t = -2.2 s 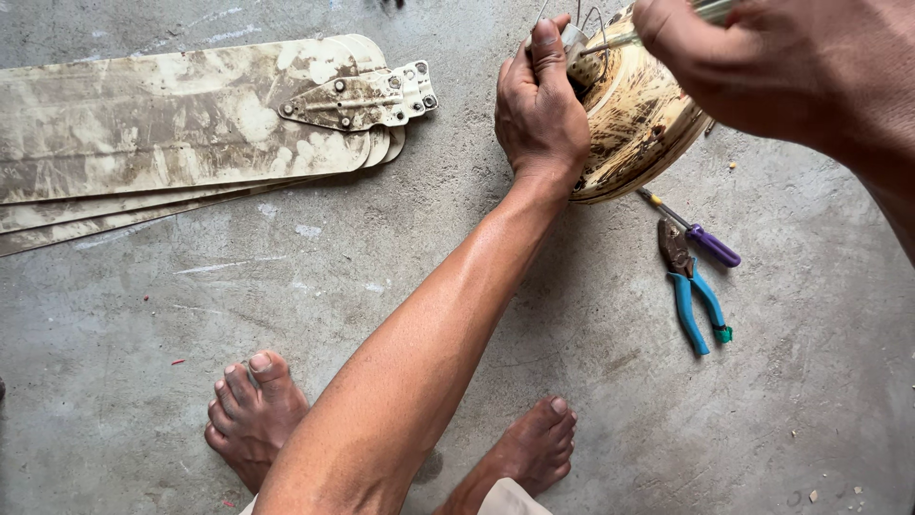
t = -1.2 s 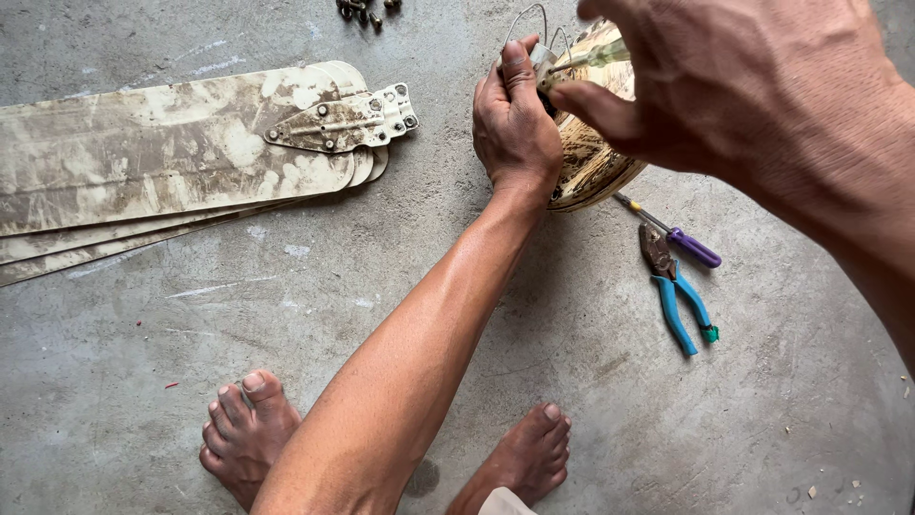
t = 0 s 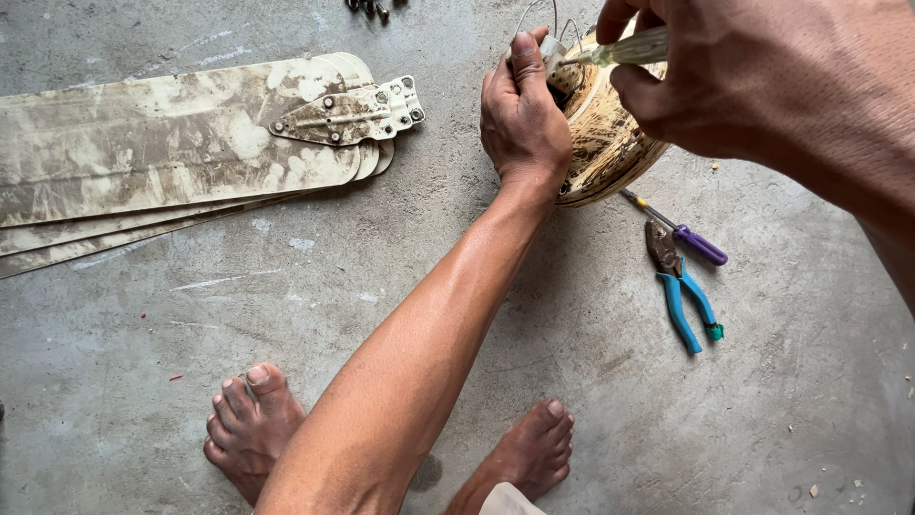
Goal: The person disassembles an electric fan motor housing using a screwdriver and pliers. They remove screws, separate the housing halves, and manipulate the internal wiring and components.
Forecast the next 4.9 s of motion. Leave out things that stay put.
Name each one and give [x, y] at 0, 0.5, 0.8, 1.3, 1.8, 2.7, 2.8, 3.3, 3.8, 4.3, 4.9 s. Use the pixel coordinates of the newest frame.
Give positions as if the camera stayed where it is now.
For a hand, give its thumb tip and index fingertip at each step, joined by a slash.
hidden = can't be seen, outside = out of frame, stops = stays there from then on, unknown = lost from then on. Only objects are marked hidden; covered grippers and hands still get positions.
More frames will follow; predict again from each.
clear green-handled screwdriver: [626, 50] [631, 47] [646, 42] [651, 40] [635, 41] [630, 42] [628, 43] [649, 26] [629, 46] [631, 50] [637, 55]
right hand: [610, 75]/[621, 25] [628, 72]/[624, 32] [652, 53]/[667, 50] [629, 47]/[650, 29] [631, 52]/[634, 13] [650, 45]/[632, 6] [652, 43]/[633, 5] [674, 41]/[645, 7] [673, 46]/[639, 23] [657, 52]/[636, 23] [659, 72]/[637, 39]

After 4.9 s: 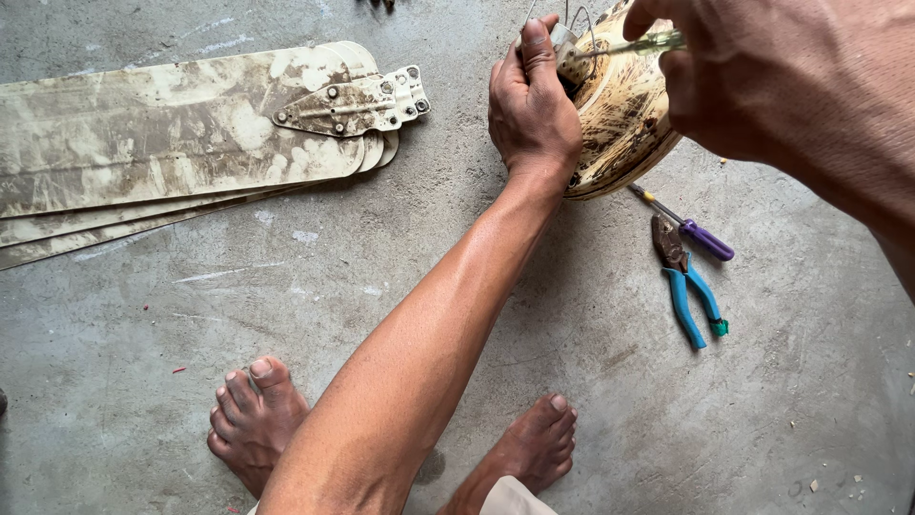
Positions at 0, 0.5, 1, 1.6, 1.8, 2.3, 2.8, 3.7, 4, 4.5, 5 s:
clear green-handled screwdriver: [648, 44] [653, 53] [643, 46] [640, 49] [638, 47] [646, 42] [621, 42] [657, 28] [636, 46] [635, 34] [638, 37]
right hand: [671, 62]/[648, 28] [652, 65]/[647, 35] [633, 66]/[634, 37] [628, 68]/[632, 37] [616, 78]/[635, 25] [621, 56]/[643, 55] [619, 60]/[629, 35] [630, 54]/[667, 59] [636, 50]/[658, 33] [630, 52]/[656, 12] [626, 53]/[644, 13]

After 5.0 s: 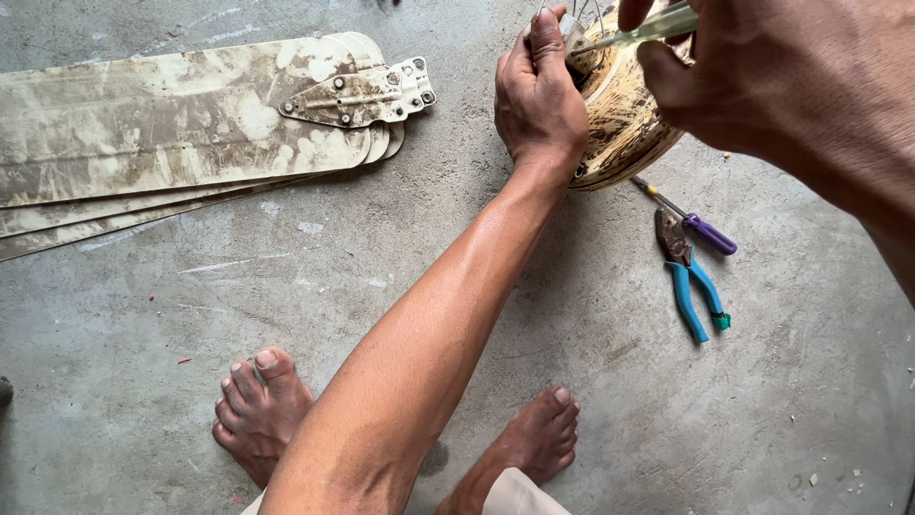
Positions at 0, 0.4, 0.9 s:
right hand: [638, 45]/[657, 5] [647, 40]/[685, 14] [616, 25]/[655, 63]

